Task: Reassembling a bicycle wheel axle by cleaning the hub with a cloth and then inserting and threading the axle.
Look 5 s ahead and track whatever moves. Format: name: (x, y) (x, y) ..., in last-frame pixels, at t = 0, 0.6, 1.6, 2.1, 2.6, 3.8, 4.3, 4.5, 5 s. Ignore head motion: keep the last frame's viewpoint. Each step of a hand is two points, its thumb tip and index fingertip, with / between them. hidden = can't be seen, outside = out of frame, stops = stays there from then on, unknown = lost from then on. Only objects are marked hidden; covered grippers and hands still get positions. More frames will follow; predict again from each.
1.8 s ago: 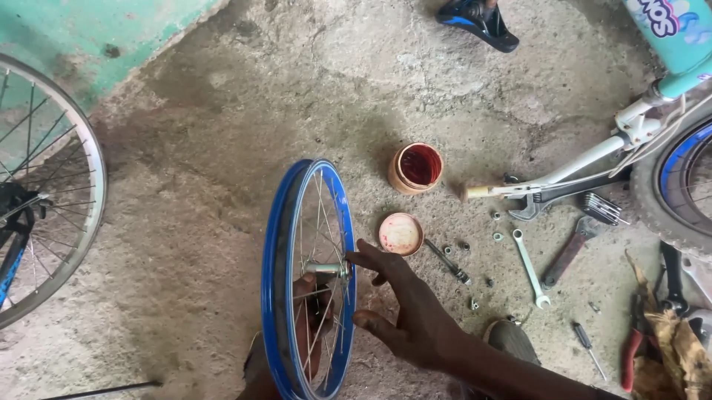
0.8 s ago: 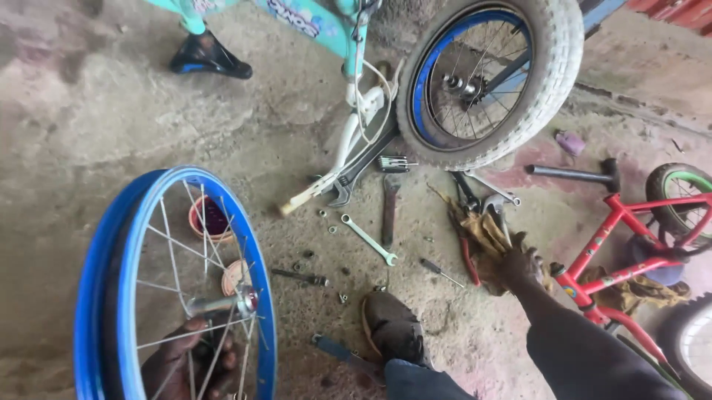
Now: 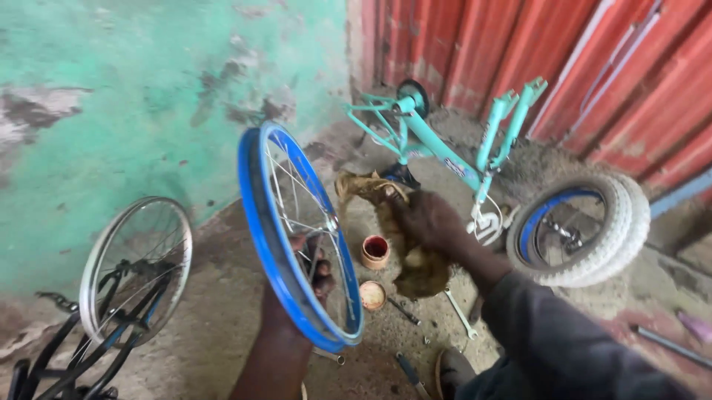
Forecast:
blue spoked wheel rim: (301, 236) (313, 240) (327, 228) (332, 229) (329, 229) (331, 240) (326, 282) (327, 308) (339, 317)
dirty brown cloth: (403, 233) (399, 285) (419, 268) (414, 263) (467, 170) (406, 221) (438, 304) (479, 313) (455, 266)
left hand: (308, 243)/(336, 242) (322, 245)/(345, 242) (334, 223)/(350, 224) (336, 228)/(350, 229) (340, 227)/(357, 227) (335, 228)/(350, 239) (320, 277)/(319, 294) (323, 299)/(320, 315) (344, 324)/(348, 324)
right hand: (390, 207)/(405, 209) (390, 226)/(388, 247) (396, 194)/(395, 201) (399, 194)/(405, 203) (515, 145)/(489, 132) (383, 247)/(378, 256) (419, 275)/(425, 287) (451, 291)/(453, 302) (433, 319)/(437, 308)

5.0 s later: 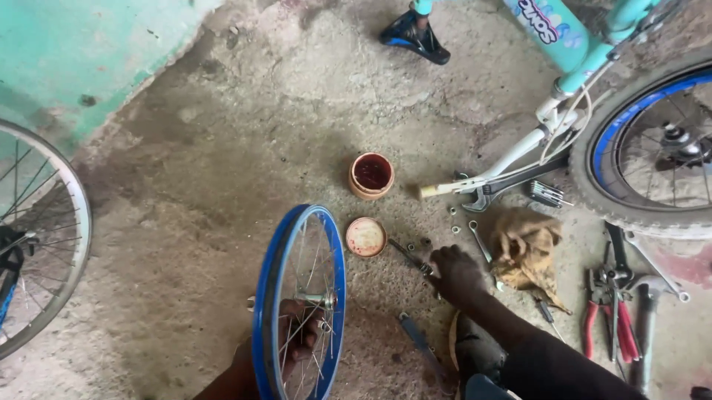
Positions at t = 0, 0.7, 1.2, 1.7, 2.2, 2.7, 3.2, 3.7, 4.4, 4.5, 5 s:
blue spoked wheel rim: (299, 304) (296, 303) (304, 309) (303, 303) (304, 302) (311, 303) (311, 302) (309, 300) (310, 297) (315, 300) (315, 300)
threaded metal axle: (412, 259) (439, 224) (463, 217) (382, 281) (378, 286) (363, 297) (362, 299) (363, 296) (360, 296) (347, 300) (347, 299)
left hand: (306, 319)/(314, 310) (303, 308)/(320, 313) (309, 313)/(327, 318) (306, 307)/(323, 312) (309, 306)/(328, 309) (319, 307)/(333, 314) (322, 306)/(336, 313) (317, 306)/(335, 313) (320, 304)/(342, 311) stops
right hand: (431, 276)/(437, 260) (464, 236)/(463, 235) (476, 240)/(482, 237) (415, 281)/(415, 271) (405, 291)/(409, 281) (380, 311)/(386, 296) (376, 311)/(381, 297) (378, 310)/(381, 295) (371, 311)/(375, 302) (366, 319)/(369, 302) (369, 319)/(372, 301)

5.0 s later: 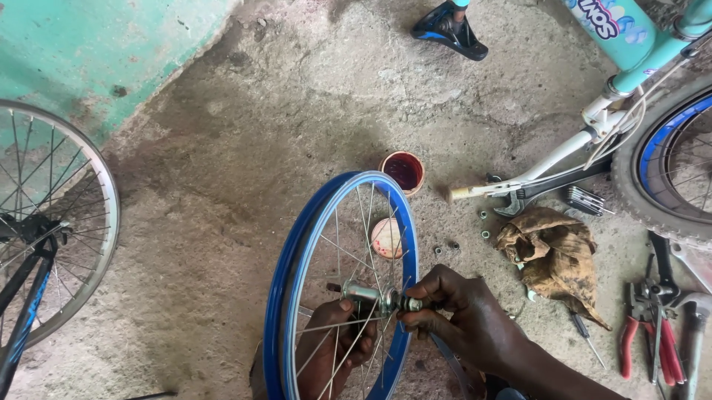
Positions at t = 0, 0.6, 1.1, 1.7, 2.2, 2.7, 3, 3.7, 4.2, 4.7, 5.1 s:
blue spoked wheel rim: (342, 291) (328, 290) (333, 291) (347, 290) (372, 269) (349, 292) (340, 285) (327, 281) (317, 281) (309, 281) (315, 281)
dirty brown cloth: (550, 254) (550, 254) (550, 254) (550, 254) (550, 254) (550, 254) (550, 253) (579, 171) (552, 157) (509, 170) (511, 170)
threaded metal axle: (380, 297) (359, 286) (364, 288) (376, 298) (367, 270) (337, 294) (324, 284) (308, 278) (304, 277) (313, 273) (320, 273)
left hand: (350, 300)/(373, 307) (339, 298)/(350, 301) (341, 299)/(354, 304) (334, 283)/(366, 299) (371, 307)/(351, 244) (340, 306)/(335, 288) (326, 293)/(323, 277) (312, 282)/(311, 275) (304, 279)/(303, 274) (306, 277)/(306, 271) (308, 284)/(306, 275)
right hand: (406, 320)/(410, 300) (471, 336)/(500, 227) (504, 353)/(481, 206) (449, 256)/(431, 272) (441, 252)/(439, 259) (470, 251)/(466, 240) (571, 254)/(561, 250) (647, 169)/(609, 151) (563, 150)/(578, 154) (513, 195)/(521, 173) (451, 247)/(453, 237)

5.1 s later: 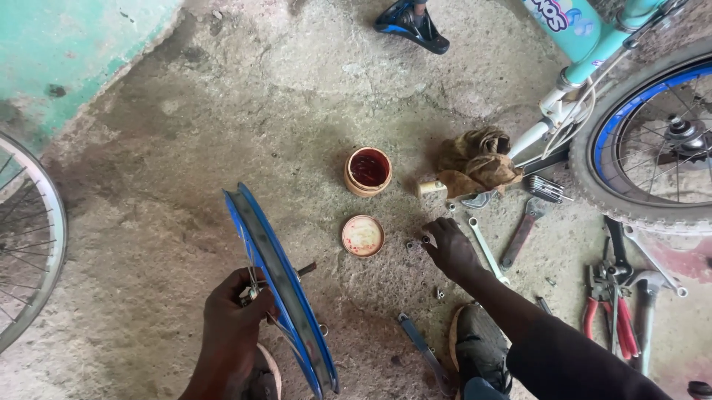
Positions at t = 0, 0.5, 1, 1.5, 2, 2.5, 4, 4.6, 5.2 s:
blue spoked wheel rim: (280, 289) (284, 291) (288, 292) (285, 291) (248, 292) outside outside (201, 314) outside
threaded metal axle: (285, 280) (285, 282) (285, 285) (282, 287) (247, 282) outside outside (267, 245) outside
left hand: (273, 292)/(270, 283) (275, 289)/(273, 281) (279, 290)/(276, 284) (275, 290)/(274, 285) (234, 291)/(231, 280) outside outside/(65, 377) (161, 292)/(230, 242) outside/(134, 352)
right hand: (422, 244)/(424, 234) (472, 239)/(472, 238) (407, 247)/(408, 241) (476, 227)/(478, 237) (515, 205)/(520, 209) outside/(525, 371) unknown

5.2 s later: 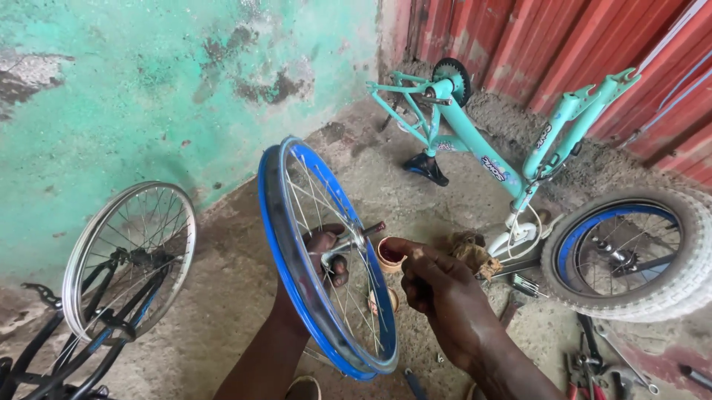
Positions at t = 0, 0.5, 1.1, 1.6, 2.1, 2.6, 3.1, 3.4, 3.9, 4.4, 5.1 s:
blue spoked wheel rim: (328, 258) (318, 276) (319, 276) (322, 276) (340, 271) (339, 269) (340, 269) (341, 270) (347, 275) stops
threaded metal axle: (355, 238) (345, 258) (346, 257) (352, 254) (361, 260) (359, 258) (366, 252) (371, 253) (376, 262) (375, 259) (371, 264)
dark cone nut: hidden hidden hidden hidden hidden hidden (429, 263) (424, 257) (411, 258) (410, 251) (403, 258)
left hand: (333, 236)/(343, 230) (324, 252)/(333, 247) (325, 249)/(334, 247) (331, 250)/(345, 251) (342, 246)/(352, 244) (337, 246)/(348, 245) (344, 244)/(352, 240) (347, 247)/(354, 242) (356, 252)/(361, 247) (356, 253)/(359, 249) (351, 251)/(360, 250)
right hand: (411, 259)/(387, 252) (388, 257)/(366, 257) (377, 265)/(369, 240) (393, 263)/(372, 252) (390, 276)/(376, 251) (381, 286)/(370, 249) (434, 276)/(435, 247) (424, 258)/(425, 243) (415, 253)/(407, 246) (421, 248)/(408, 245) (410, 264)/(398, 250)

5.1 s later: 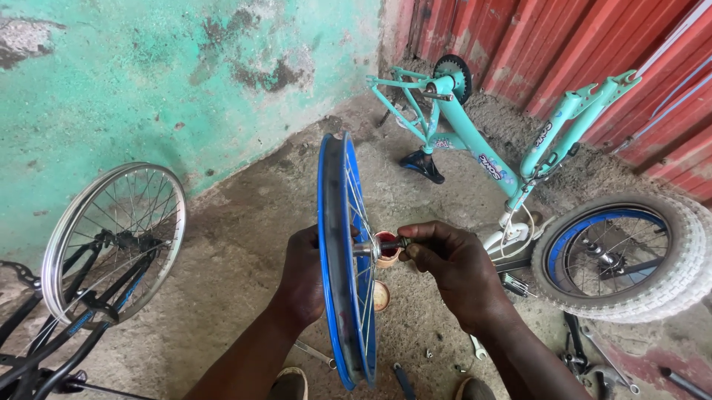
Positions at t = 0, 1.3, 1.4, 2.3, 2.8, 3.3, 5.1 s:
blue spoked wheel rim: (346, 260) (332, 269) (332, 269) (339, 265) stops
dirty brown cloth: (472, 245) (472, 245) (472, 245) (472, 245) (472, 245) (472, 245) (455, 249)
threaded metal axle: (370, 248) (361, 256) (360, 255) (363, 252) (361, 252) (364, 255) (366, 261)
left hand: (350, 234)/(359, 234) (339, 244)/(338, 253) (343, 244)/(339, 256) (338, 230)/(349, 244) (344, 237)/(352, 239) (351, 242)/(353, 249) (336, 264)/(329, 263)
right hand: (411, 249)/(399, 234) (397, 259)/(389, 243) (397, 259)/(387, 247) (393, 262)/(392, 249) (391, 261)/(390, 244) (400, 247)/(397, 264) (461, 268)/(482, 243)

